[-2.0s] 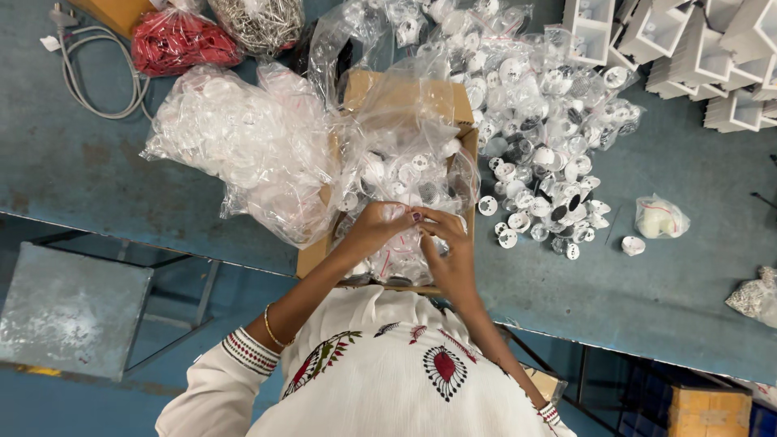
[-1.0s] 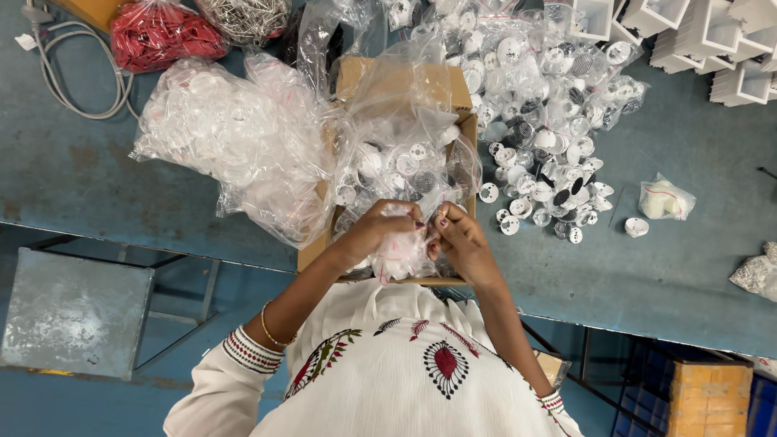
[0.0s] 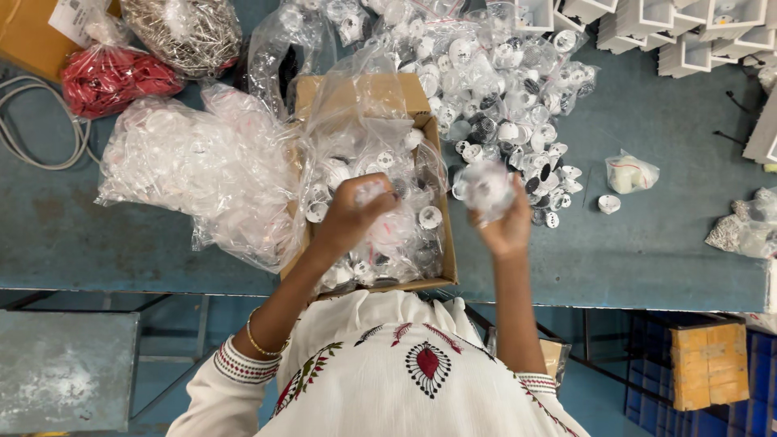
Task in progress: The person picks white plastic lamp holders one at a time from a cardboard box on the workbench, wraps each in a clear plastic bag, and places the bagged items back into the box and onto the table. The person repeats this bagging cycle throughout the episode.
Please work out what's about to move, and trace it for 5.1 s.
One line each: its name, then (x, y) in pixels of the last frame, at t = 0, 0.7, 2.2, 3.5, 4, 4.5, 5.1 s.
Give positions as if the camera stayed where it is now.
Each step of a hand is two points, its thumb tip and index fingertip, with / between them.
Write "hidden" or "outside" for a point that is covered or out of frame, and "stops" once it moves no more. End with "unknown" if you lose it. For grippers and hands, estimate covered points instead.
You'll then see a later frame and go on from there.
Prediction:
bunch of empty clear zip bags: (382, 225) (365, 231) (415, 244) (395, 223) (377, 231) (384, 257) (376, 236)
clear zip bag of lamp holders: (486, 191) (470, 177) (454, 203) hidden hidden hidden hidden
clear zip bag of lamp holders: hidden hidden hidden (465, 186) (420, 213) (407, 245) (410, 240)
left hand: (393, 202)/(391, 206) (370, 204)/(372, 201) (434, 213)/(431, 186) (411, 189)/(420, 177) (393, 217)/(395, 215) (407, 236)/(406, 235) (382, 230)/(376, 225)
right hand: (515, 178)/(492, 171) (488, 166)/(479, 171) (476, 212)/(471, 206) (496, 204)/(476, 184) (444, 222)/(436, 201) (413, 222)/(408, 232) (443, 240)/(452, 241)

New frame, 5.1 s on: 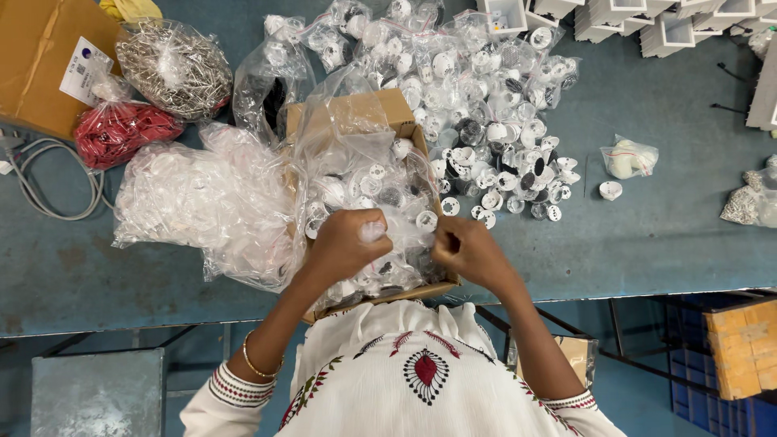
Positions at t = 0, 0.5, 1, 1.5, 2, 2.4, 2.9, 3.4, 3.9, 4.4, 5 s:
bunch of empty clear zip bags: (376, 249) (407, 241) (409, 227) (401, 219) (383, 236) (383, 238) (388, 236) (416, 233) (398, 243) (387, 233) (379, 241)
clear zip bag of lamp holders: (410, 249) (447, 231) (460, 192) (479, 171) (485, 169) (479, 162) (505, 158) (436, 212) hidden hidden hidden
clear zip bag of white and black lamp holders: hidden hidden hidden hidden hidden hidden hidden hidden (436, 80) (459, 133) (426, 240)
left hand: (381, 242)/(375, 238) (433, 222)/(424, 218) (431, 197)/(423, 193) (416, 184)/(413, 185) (395, 205)/(390, 205) (397, 205)/(393, 205) (403, 207)/(400, 208) (426, 200)/(433, 200) (401, 226)/(406, 202) (391, 206)/(405, 202) (406, 223)/(400, 220)
right hand: (444, 245)/(454, 246) (459, 210)/(430, 208) (495, 190)/(461, 179) (514, 158)/(503, 154) (503, 146)/(497, 154) (505, 142)/(511, 147) (529, 144)/(533, 144) (456, 187)/(448, 188) (416, 84)/(450, 44) (492, 146)/(467, 140) (464, 248)/(438, 230)

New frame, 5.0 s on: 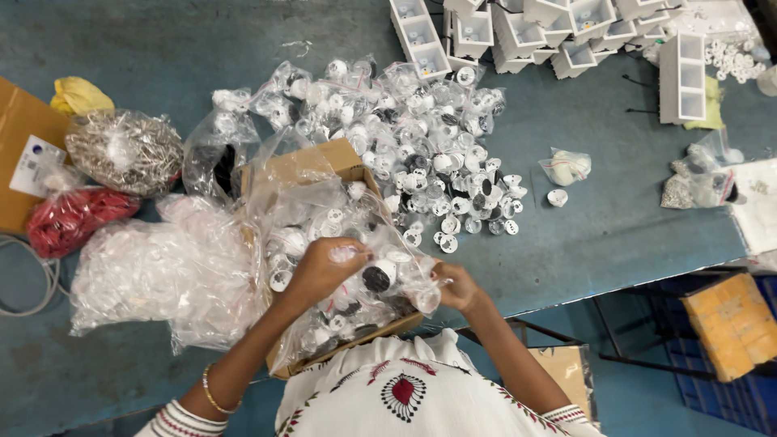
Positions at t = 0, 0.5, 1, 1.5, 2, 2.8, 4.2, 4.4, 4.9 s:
bunch of empty clear zip bags: (346, 282) (333, 292) (375, 300) (369, 307) (309, 299) (321, 266) (330, 288) (347, 289) (351, 288)
clear zip bag of white and black lamp holders: (395, 273) (381, 266) (390, 286) (392, 286) (345, 278) (413, 214) (427, 203) (425, 197) (429, 196)
left hand: (369, 260)/(365, 258) (346, 266)/(352, 264) (385, 270)/(384, 267) (376, 273)/(382, 271) (313, 272)/(311, 271) (332, 233)/(332, 235) (337, 258)/(335, 261) (354, 258)/(351, 261) (365, 260)/(364, 243)
right hand: (434, 274)/(407, 262) (411, 253)/(392, 255) (391, 262)/(391, 267) (392, 262)/(390, 273) (379, 273)/(395, 275) (457, 205)/(436, 196) (440, 187)/(442, 185) (439, 187)/(442, 184) (457, 190)/(452, 188)

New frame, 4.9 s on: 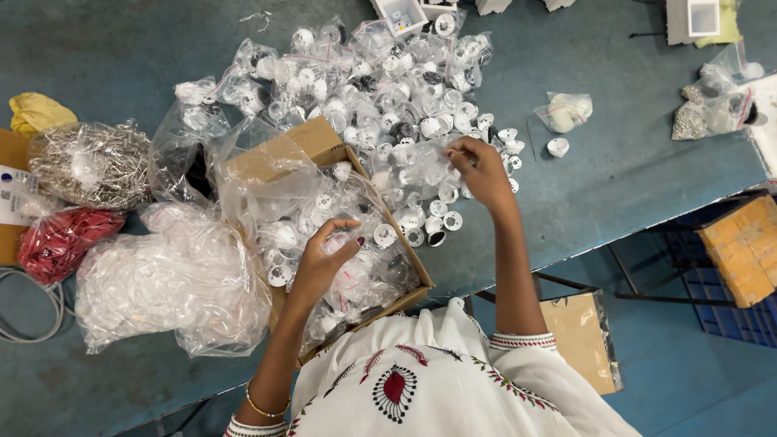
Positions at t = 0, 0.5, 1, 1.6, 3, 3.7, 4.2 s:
bunch of empty clear zip bags: (350, 274) (341, 280) (311, 308) (351, 271) (349, 283) (356, 285) (359, 282)
clear zip bag of lamp holders: hidden hidden (441, 110) (392, 231) (374, 251) (383, 260) (385, 265)
left hand: (360, 244)/(357, 226) (335, 255)/(331, 237) (306, 278)/(308, 258) (365, 248)/(367, 230) (364, 264)/(359, 260) (354, 249)/(355, 249) (380, 251)/(373, 256)
right hand: (448, 155)/(442, 154) (408, 158)/(404, 164) (433, 101)/(432, 97) (412, 212)/(404, 208) (378, 233)/(383, 227) (383, 237)/(385, 248) (388, 232)/(387, 242)

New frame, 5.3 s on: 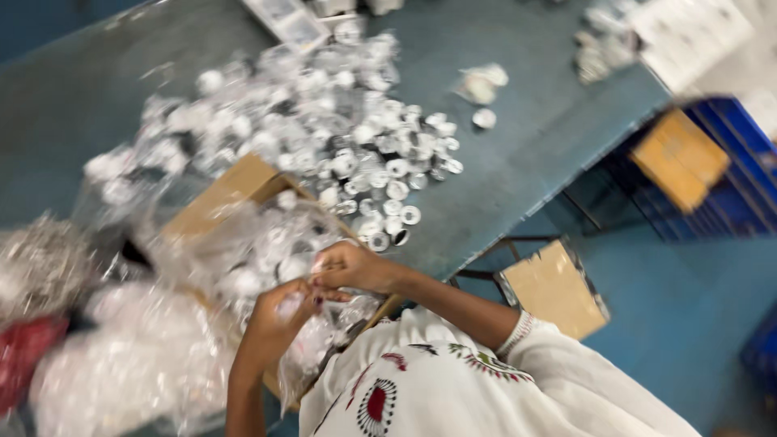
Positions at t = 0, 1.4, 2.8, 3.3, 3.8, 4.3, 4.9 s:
bunch of empty clear zip bags: (310, 337) (289, 302) (227, 355) (248, 344) (347, 276) (329, 300) (313, 313)
clear zip bag of lamp holders: (325, 303) (312, 253) (370, 151) (372, 122) (350, 247) hidden hidden
clear zip bag of lamp holders: hidden hidden hidden hidden hidden (371, 105) (387, 109)
left hand: (311, 295)/(313, 307) (299, 277)/(288, 283) (201, 324)/(213, 325) (230, 306)/(236, 304) (340, 239)/(329, 227) (312, 287)/(308, 278) (302, 283)/(301, 273)
right hand: (317, 283)/(318, 289) (343, 245)/(329, 241) (381, 129)/(395, 141) (409, 108)/(420, 116) (350, 224)/(345, 224) (351, 113)/(379, 75) (385, 86)/(395, 92)

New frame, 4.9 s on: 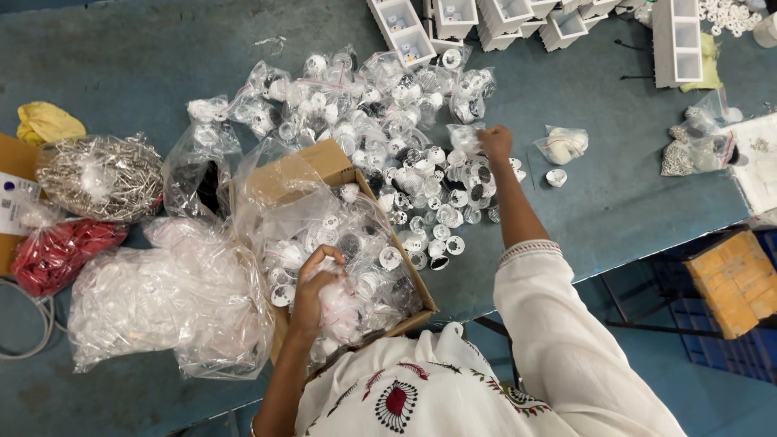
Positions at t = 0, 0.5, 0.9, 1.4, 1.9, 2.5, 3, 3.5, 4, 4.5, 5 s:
bunch of empty clear zip bags: (338, 306) (379, 280) (369, 312) (357, 303) (373, 308) (355, 287) (379, 281) (357, 289) stops
clear zip bag of lamp holders: (465, 138) (421, 230) (388, 290) (388, 281) (388, 287) (382, 276) (416, 246) (433, 224) (430, 215) (418, 204) (436, 205)
left hand: (337, 274)/(340, 264) (403, 254)/(398, 222) (375, 291)/(373, 293) (365, 271)/(370, 266) (380, 277)/(384, 279) (347, 262)/(346, 267) (383, 245)/(385, 252) (346, 251)/(351, 255) stops
right hand: (471, 118)/(478, 125) (433, 214)/(426, 217) (388, 273)/(398, 278) (399, 252)/(399, 253) (390, 263)/(388, 272) (410, 268)/(413, 278) (433, 227)/(404, 230) (451, 210)/(442, 219) (441, 212)/(441, 219) (449, 195)/(453, 200) (468, 196)/(466, 191)

